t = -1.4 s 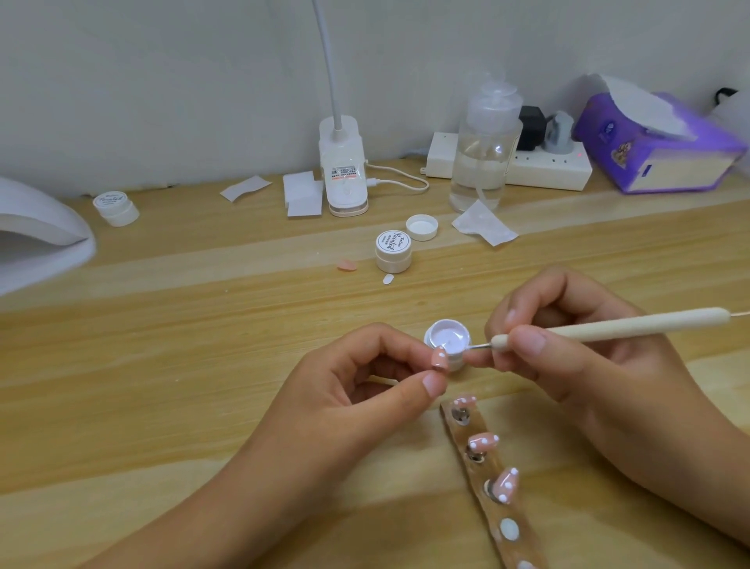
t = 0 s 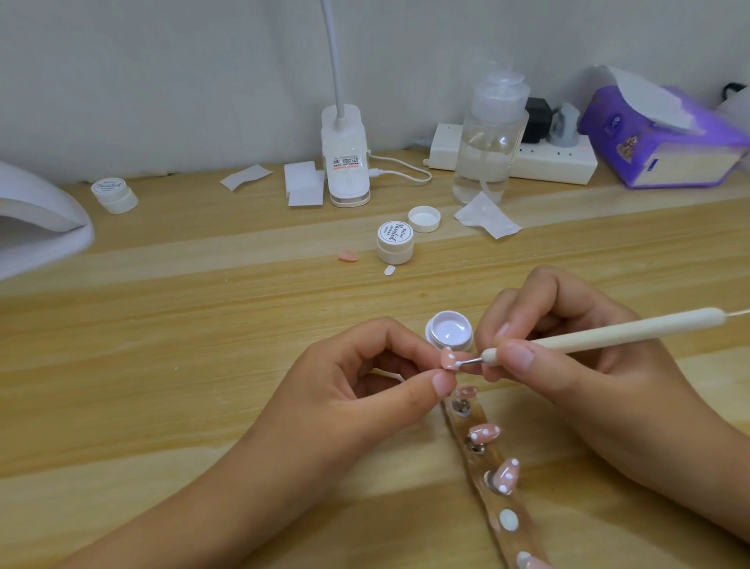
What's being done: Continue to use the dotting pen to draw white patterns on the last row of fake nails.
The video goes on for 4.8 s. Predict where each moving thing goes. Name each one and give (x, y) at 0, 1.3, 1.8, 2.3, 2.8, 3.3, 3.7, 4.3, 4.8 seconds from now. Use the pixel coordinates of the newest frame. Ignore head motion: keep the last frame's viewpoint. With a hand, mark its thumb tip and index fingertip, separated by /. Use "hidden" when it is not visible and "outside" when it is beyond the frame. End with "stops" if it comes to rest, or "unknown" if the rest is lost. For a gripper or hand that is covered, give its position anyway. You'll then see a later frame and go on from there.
cream dotting pen: (604, 336) (603, 336) (602, 338) (601, 338) (601, 337) (602, 332) (611, 317) (635, 269) (636, 272)
pink fake nail with white dots: (449, 359) (449, 359) (449, 359) (449, 360) (449, 360) (451, 360) (452, 361) (450, 370) (524, 538)
left hand: (457, 394)/(449, 379) (457, 395)/(455, 379) (457, 394)/(452, 380) (456, 392)/(454, 377) (459, 393)/(453, 379) (461, 397)/(458, 381) (459, 396)/(454, 378) (459, 400)/(445, 390) (507, 495)/(473, 495)
right hand: (502, 352)/(521, 354) (502, 352)/(521, 354) (502, 355)/(516, 356) (503, 357)/(518, 357) (504, 357)/(519, 357) (502, 355)/(520, 350) (531, 333)/(516, 320) (553, 251)/(547, 256) (547, 250)/(551, 254)

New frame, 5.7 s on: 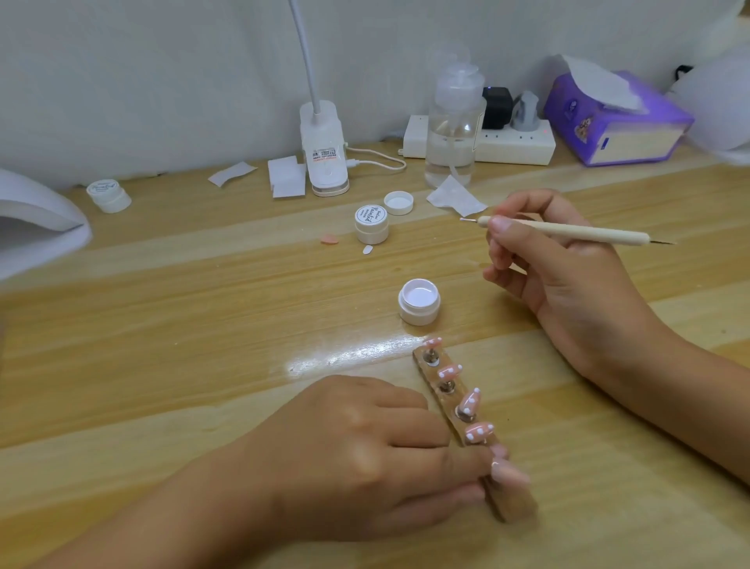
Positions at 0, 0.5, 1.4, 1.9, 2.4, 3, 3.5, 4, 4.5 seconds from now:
cream dotting pen: (565, 230) (530, 197) (481, 234) (482, 238) (533, 248) (540, 273) (534, 277) (529, 274) (535, 276)
pink fake nail: (509, 473) (488, 498) (365, 267) (379, 279) (407, 300) (425, 321) stops
left hand: (475, 465)/(490, 441) (481, 462)/(445, 462) (361, 285)/(384, 276) (389, 292)/(389, 286) (405, 317)/(416, 307) (420, 338)/(433, 329) stops
right hand: (496, 226)/(499, 215) (475, 234)/(467, 218) (444, 264)/(436, 262) (438, 269)/(433, 263) (481, 264)/(484, 264) (477, 284)/(492, 290) (461, 296)/(483, 293) (459, 298)/(483, 290) (467, 289)/(484, 288)

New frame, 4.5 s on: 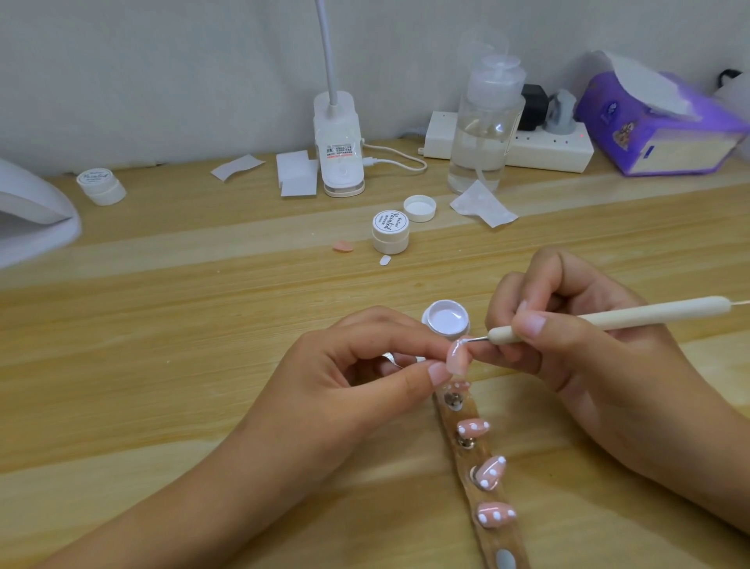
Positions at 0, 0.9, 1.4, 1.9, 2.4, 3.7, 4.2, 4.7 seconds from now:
cream dotting pen: (609, 320) (605, 290) (532, 271) (523, 269) (556, 241) (605, 301) hidden hidden
pink fake nail: (457, 358) (448, 345) (420, 317) (428, 322) (427, 320) (435, 332) hidden hidden
left hand: (461, 380)/(469, 370) (448, 369)/(461, 362) (422, 338)/(431, 333) (427, 345)/(439, 333) (426, 350)/(443, 330) (454, 370)/(443, 357) unknown
right hand: (518, 328)/(538, 327) (514, 285)/(540, 273) (485, 297)/(459, 296) (475, 302)/(456, 301) (517, 271)/(499, 250) (541, 305)/(532, 306) unknown

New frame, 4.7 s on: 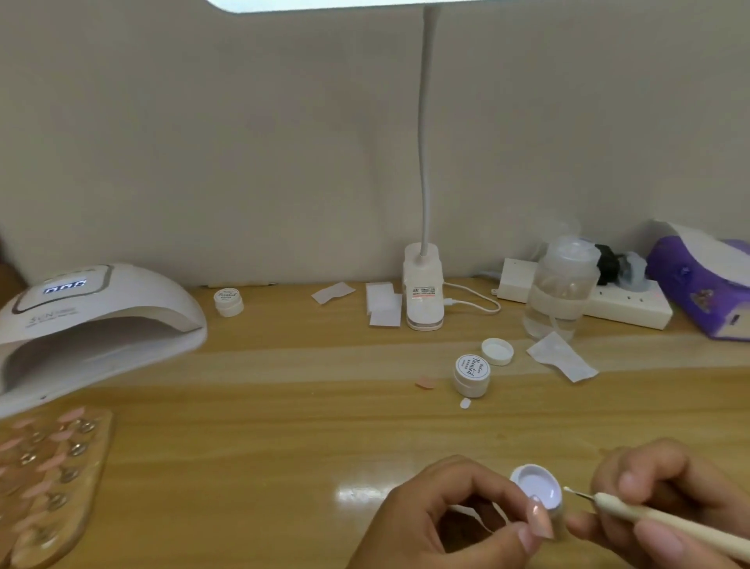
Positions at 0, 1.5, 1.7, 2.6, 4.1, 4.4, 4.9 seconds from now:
cream dotting pen: hidden (735, 539) (733, 538) (728, 539) (730, 543) (721, 496) (649, 471)
pink fake nail: hidden (563, 539) (562, 539) (563, 540) (562, 541) (543, 519) (531, 503)

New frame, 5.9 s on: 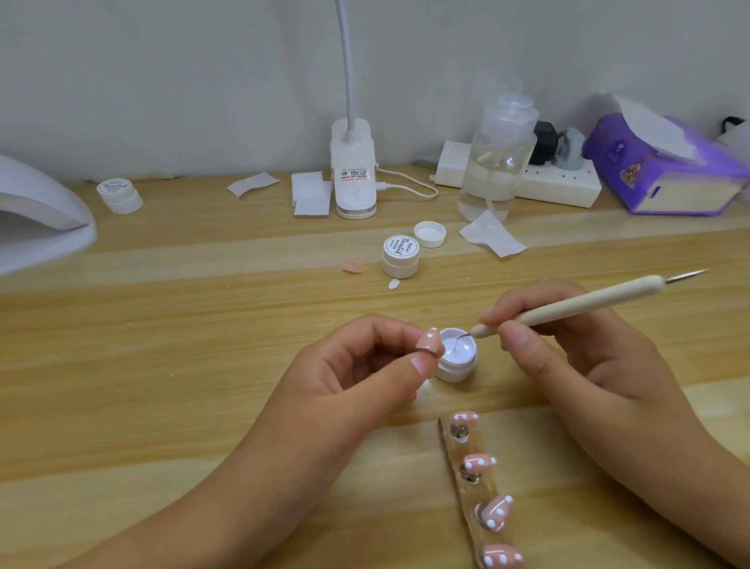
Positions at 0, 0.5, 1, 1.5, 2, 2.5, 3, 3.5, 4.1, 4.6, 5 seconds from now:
cream dotting pen: (567, 307) (605, 297) (612, 344) (611, 350) (609, 349) (605, 350) (609, 350) (579, 284) (540, 308) (614, 315) (615, 346)
pink fake nail: (430, 343) (444, 359) (457, 372) (458, 373) (457, 372) (458, 374) (458, 373) (445, 359) (430, 342) (431, 343) (451, 363)
left hand: (431, 367)/(444, 356) (459, 394)/(458, 380) (468, 400)/(470, 389) (463, 403)/(467, 390) (461, 402)/(465, 389) (461, 402)/(465, 389) (465, 402)/(468, 389) (448, 384)/(454, 375) (433, 364)/(441, 355) (447, 375)/(447, 356) (455, 393)/(460, 379)
right hand: (497, 333)/(485, 331) (581, 334)/(558, 314) (538, 359)/(553, 362) (544, 361)/(539, 359) (523, 367)/(539, 365) (530, 363)/(538, 361) (529, 366)/(543, 361) (519, 307)/(502, 304) (486, 335)/(469, 339) (578, 319)/(567, 312) (557, 348)/(544, 344)

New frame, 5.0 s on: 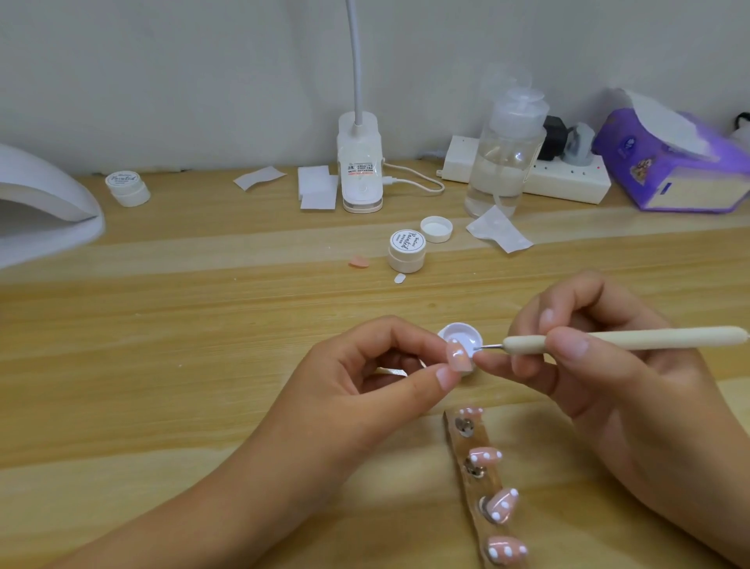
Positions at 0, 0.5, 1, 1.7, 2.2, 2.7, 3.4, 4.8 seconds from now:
cream dotting pen: (626, 340) (626, 348) (623, 350) (618, 352) (623, 351) (626, 352) (560, 310) (626, 330)
pink fake nail: (458, 357) (464, 363) (463, 363) (462, 363) (463, 363) (464, 364) (428, 331) (459, 358)
left hand: (463, 386)/(467, 373) (470, 396)/(470, 382) (467, 394)/(467, 384) (466, 395)/(466, 382) (464, 396)/(465, 382) (468, 391)/(468, 381) (431, 359)/(442, 349) (467, 391)/(471, 378)
right hand: (567, 341)/(553, 338) (550, 363)/(562, 357) (560, 353)/(554, 357) (553, 356)/(551, 358) (558, 356)/(555, 357) (575, 357)/(561, 356) (505, 331)/(486, 337) (563, 340)/(573, 345)

